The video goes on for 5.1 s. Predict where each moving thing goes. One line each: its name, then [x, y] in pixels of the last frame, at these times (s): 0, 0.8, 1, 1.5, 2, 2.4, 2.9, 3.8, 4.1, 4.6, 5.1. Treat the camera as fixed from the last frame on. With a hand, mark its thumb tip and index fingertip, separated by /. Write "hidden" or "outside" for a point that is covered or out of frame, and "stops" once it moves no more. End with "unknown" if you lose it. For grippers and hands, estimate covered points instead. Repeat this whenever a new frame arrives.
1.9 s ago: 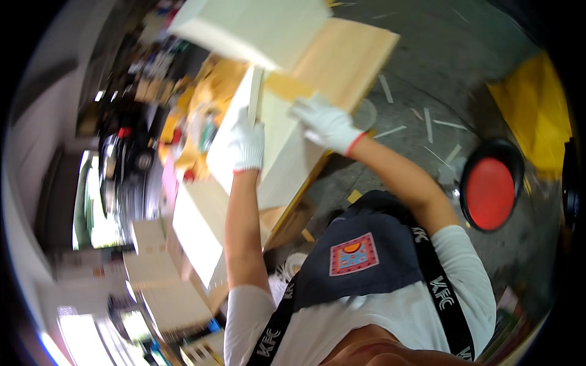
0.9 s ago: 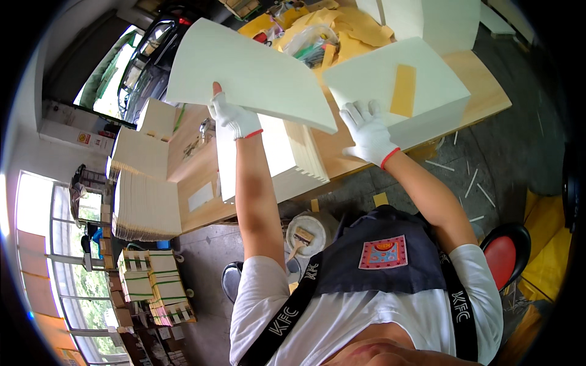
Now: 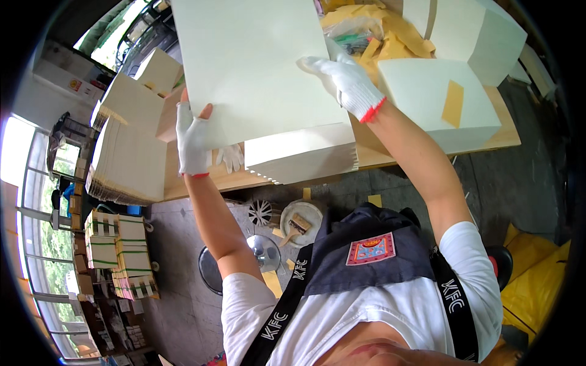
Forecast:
bundle of white paper sheets: [256, 64] [291, 101] [291, 100] [291, 102] [308, 80] stops
bundle of white paper sheets: [438, 93] [438, 93] [438, 93] [438, 93] [438, 93] [438, 93] [438, 93] [438, 93] [456, 90] [452, 84] [453, 84]
yellow paper strip: [453, 103] [453, 103] [453, 103] [453, 103] [453, 103] [434, 93] [417, 90] [448, 64] stops
left hand: [215, 103]/[196, 86] [256, 165]/[247, 160] [255, 164]/[244, 164] [250, 167]/[248, 154] [331, 147]/[330, 113] [442, 111]/[446, 105] [433, 101]/[433, 83] [450, 83]/[447, 67] [469, 115]/[468, 104] stops
right hand: [305, 61]/[312, 46] [349, 148]/[337, 126] [350, 147]/[336, 130] [349, 149]/[336, 132] [376, 169]/[375, 144] [440, 185]/[444, 170] [468, 189]/[470, 178] [473, 188]/[472, 178] [473, 189]/[471, 179] [471, 187]/[467, 177] [469, 186]/[466, 176]

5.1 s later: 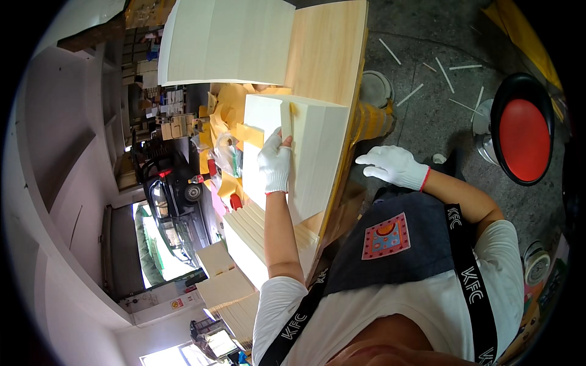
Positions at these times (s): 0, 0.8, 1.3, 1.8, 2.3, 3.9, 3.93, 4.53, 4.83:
bundle of white paper sheets: [260, 151] [258, 156] [261, 123] [219, 183] [217, 237] [224, 263] [225, 262] [248, 261] [249, 260]
yellow paper strip: [293, 110] [293, 110] [290, 104] [282, 105] stops
left hand: [288, 138]/[282, 128] [293, 143]/[273, 131] [294, 138]/[273, 118] [215, 182]/[206, 178] [215, 258]/[213, 252] [231, 298]/[221, 292] [231, 298]/[222, 293] [277, 291]/[267, 288] [277, 290]/[270, 297]
right hand: [368, 172]/[360, 161] [299, 144]/[294, 132] [302, 131]/[284, 123] [309, 136]/[305, 125] [298, 222]/[273, 197] [216, 250]/[217, 235] [219, 247]/[221, 232] [279, 265]/[263, 259] [281, 259]/[264, 258]

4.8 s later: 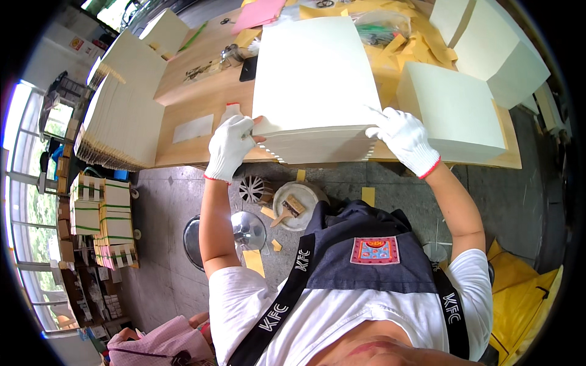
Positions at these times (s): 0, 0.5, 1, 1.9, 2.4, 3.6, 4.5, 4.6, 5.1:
bundle of white paper sheets: [313, 73] [312, 74] [316, 76] [322, 65] stops
bundle of white paper sheets: [451, 103] [451, 103] [451, 103] [449, 99] [443, 88] stops
left hand: [260, 138]/[241, 134] [258, 140]/[245, 135] [256, 141]/[242, 136] [480, 140]/[483, 125] [474, 129]/[474, 120] [470, 136]/[475, 120] [471, 133]/[476, 119] [470, 130]/[473, 116] [472, 127]/[472, 113]
right hand: [371, 133]/[360, 105] [379, 132]/[364, 108] [373, 135]/[363, 111] [455, 181]/[456, 170] [461, 184]/[460, 173] [457, 185]/[456, 176] [455, 185]/[454, 176] [457, 184]/[455, 176] [494, 151]/[489, 142]

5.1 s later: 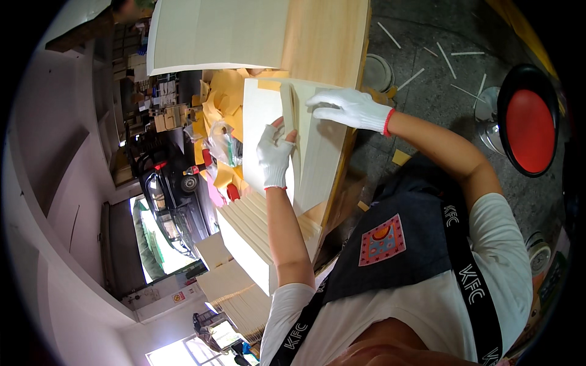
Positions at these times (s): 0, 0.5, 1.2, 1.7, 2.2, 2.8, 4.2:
bundle of white paper sheets: [264, 142] [264, 142] [269, 146] [238, 154] [225, 235] [194, 253] [247, 256]
yellow paper strip: hidden [302, 95] [293, 95] [287, 95] stops
left hand: [294, 132]/[282, 120] [296, 135]/[282, 123] [309, 137]/[290, 124] [244, 172]/[232, 170] [232, 252]/[232, 248] [196, 273]/[189, 264] [275, 286]/[271, 287]
right hand: [317, 113]/[311, 106] [311, 109]/[307, 97] [285, 126]/[276, 111] [281, 149]/[272, 138] [311, 217]/[283, 192] [235, 234]/[205, 245] [277, 258]/[262, 255]

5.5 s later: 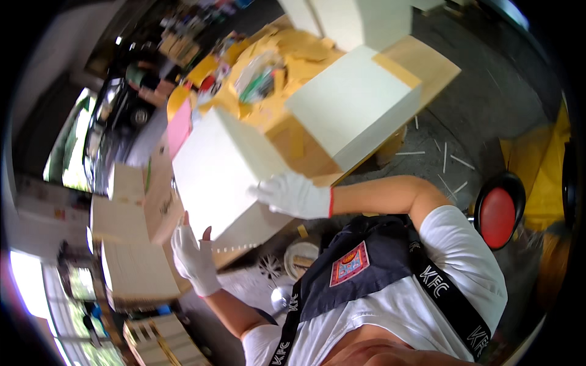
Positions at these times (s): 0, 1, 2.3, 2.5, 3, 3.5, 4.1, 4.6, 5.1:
bundle of white paper sheets: [348, 101] [348, 101] [343, 88] [341, 86] [340, 85] [327, 94] [235, 119] [205, 112] [243, 87]
yellow paper strip: [396, 70] [345, 42] hidden hidden hidden hidden hidden hidden hidden
yellow paper strip: hidden hidden hidden [398, 90] [400, 80] [400, 73] stops
left hand: [206, 231]/[185, 214] [347, 52]/[341, 46] [384, 107]/[385, 92] [384, 105]/[382, 90] [378, 98]/[382, 79] [361, 99]/[351, 91] [248, 137]/[239, 134] [217, 117]/[212, 112] [191, 165]/[139, 160]
right hand: [272, 205]/[251, 191] [410, 163]/[408, 148] [405, 167]/[401, 153] [405, 168]/[400, 155] [400, 121]/[401, 96] [391, 122]/[388, 95] [322, 175]/[314, 139] [311, 142]/[302, 97] [278, 71]/[268, 55]

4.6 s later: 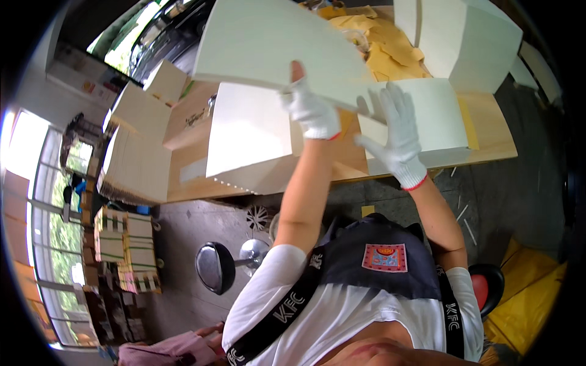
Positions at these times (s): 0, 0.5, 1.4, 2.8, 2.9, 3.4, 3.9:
bundle of white paper sheets: [284, 53] [331, 51] [256, 113] [263, 104] stops
yellow paper strip: [468, 124] [468, 124] [468, 124] [468, 124] [468, 124] [463, 115] [392, 17]
left hand: [294, 64]/[291, 57] [248, 94]/[202, 66] [228, 174]/[220, 157] [346, 165]/[353, 152] [407, 159]/[419, 142] [461, 138]/[457, 123] [393, 53]/[394, 55]
right hand: [364, 133]/[378, 90] [373, 58]/[371, 38] [300, 158]/[287, 128] [333, 181]/[328, 154] [370, 183]/[374, 164] [438, 201]/[443, 188] [442, 196]/[443, 184]

